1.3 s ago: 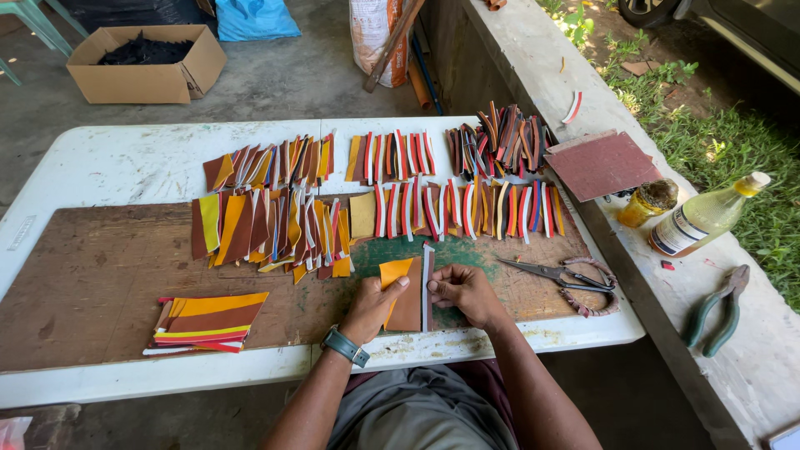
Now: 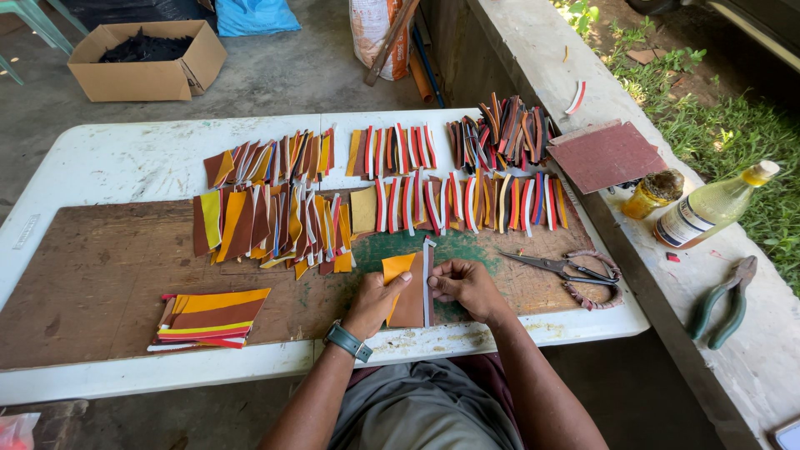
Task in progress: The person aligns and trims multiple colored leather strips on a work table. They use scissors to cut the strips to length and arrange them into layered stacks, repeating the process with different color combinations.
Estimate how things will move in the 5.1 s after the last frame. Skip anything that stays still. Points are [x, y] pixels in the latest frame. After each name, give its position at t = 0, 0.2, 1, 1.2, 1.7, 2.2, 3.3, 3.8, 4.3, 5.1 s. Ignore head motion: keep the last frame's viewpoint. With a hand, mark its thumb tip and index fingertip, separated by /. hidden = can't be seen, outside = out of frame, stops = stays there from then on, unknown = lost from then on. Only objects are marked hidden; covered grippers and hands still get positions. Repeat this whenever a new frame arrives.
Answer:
orange and brown leather piece: [405, 290] [403, 300] [426, 327] [427, 328] [427, 325] [419, 298] [431, 327] [423, 327] [427, 325] [434, 304]
narrow white and brown leather strip: [428, 285] [428, 298] [451, 318] [454, 324] [452, 319] [439, 292] [458, 322] [466, 329] [458, 322] [457, 300]
left hand: [409, 276]/[410, 287] [412, 283]/[411, 278] [439, 287]/[443, 285] [443, 284]/[445, 284] [443, 284]/[442, 282] [426, 261]/[427, 256] [444, 292]/[447, 280] [443, 296]/[442, 287] [446, 290]/[438, 268] [441, 286]/[444, 265]
right hand: [433, 281]/[433, 278] [435, 286]/[433, 284] [454, 289]/[450, 285] [458, 286]/[453, 285] [460, 284]/[452, 286] [445, 310]/[436, 308] [459, 291]/[454, 296] [462, 297]/[459, 304] [461, 294]/[460, 300] [463, 296]/[456, 288]

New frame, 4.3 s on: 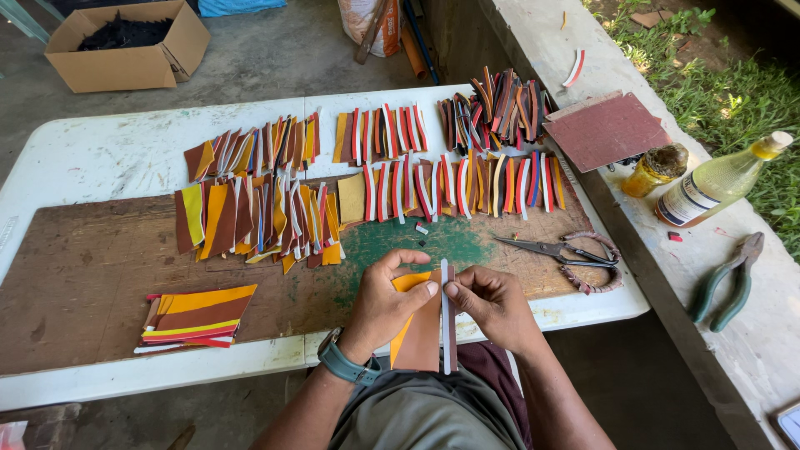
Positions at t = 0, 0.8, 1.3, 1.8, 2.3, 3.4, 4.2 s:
orange and brown leather piece: [416, 321] [422, 299] [421, 300] [416, 299] [417, 295] [413, 290] [413, 286]
narrow white and brown leather strip: [449, 316] [448, 293] [456, 297] [452, 299] [448, 293] [445, 284] [443, 282]

